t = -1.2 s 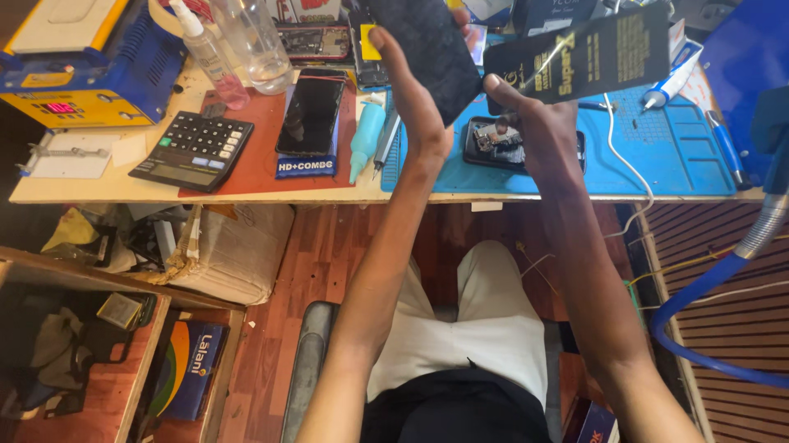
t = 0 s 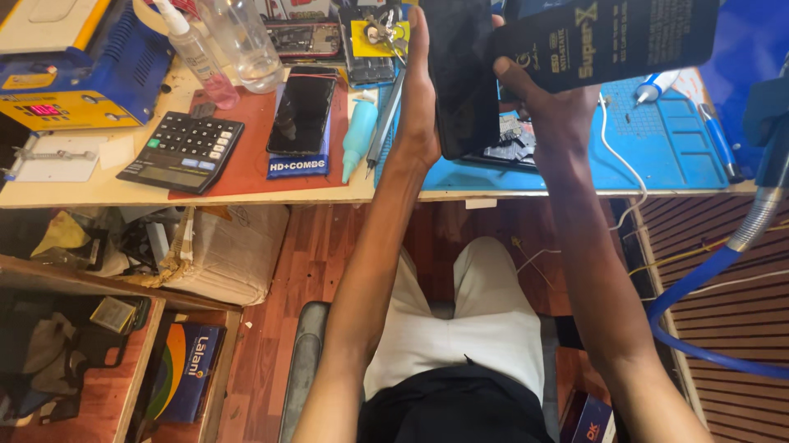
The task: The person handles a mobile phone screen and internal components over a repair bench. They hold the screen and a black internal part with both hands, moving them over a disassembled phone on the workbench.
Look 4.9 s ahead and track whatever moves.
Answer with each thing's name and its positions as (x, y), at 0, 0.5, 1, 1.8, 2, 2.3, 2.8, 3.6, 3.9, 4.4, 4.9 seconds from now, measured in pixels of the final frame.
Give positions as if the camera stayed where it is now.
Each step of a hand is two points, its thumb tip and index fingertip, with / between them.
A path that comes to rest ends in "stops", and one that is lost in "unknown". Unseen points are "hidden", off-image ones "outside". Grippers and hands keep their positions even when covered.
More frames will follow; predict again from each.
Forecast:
black smartphone: (464, 76) (473, 94) (463, 99) (474, 96) (473, 95) (474, 99) (475, 104) (466, 122) (468, 110) (478, 36) (473, 41)
black screen protector with gold lettering: (607, 43) (622, 18) (585, 29) (552, 33) (547, 33) (552, 38) (578, 39) (557, 46) (559, 37) (672, 21) (650, 73)
left hand: (408, 16)/(492, 16) (435, 39)/(495, 42) (472, 64)/(447, 29) (507, 91)/(470, 47) (507, 88)/(468, 46) (505, 89)/(472, 57) (507, 95)/(476, 66) (502, 114)/(466, 90) (505, 102)/(468, 75) (521, 30)/(475, 8) (515, 37)/(470, 9)
right hand: (503, 67)/(522, 40) (533, 26)/(542, 19) (511, 44)/(521, 25) (513, 55)/(519, 28) (508, 56)/(516, 27) (518, 69)/(521, 41) (534, 60)/(538, 23) (509, 86)/(522, 50) (514, 71)/(521, 47) (547, 35)/outside (519, 47)/(559, 24)

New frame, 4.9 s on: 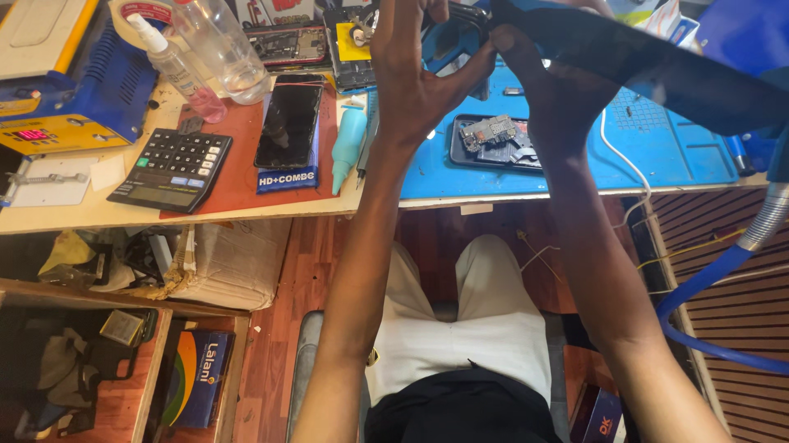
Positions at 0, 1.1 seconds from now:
black smartphone: (454, 43) (470, 41)
black screen protector with gold lettering: (641, 68) (600, 89)
left hand: (496, 37)/(445, 11) (502, 40)/outside

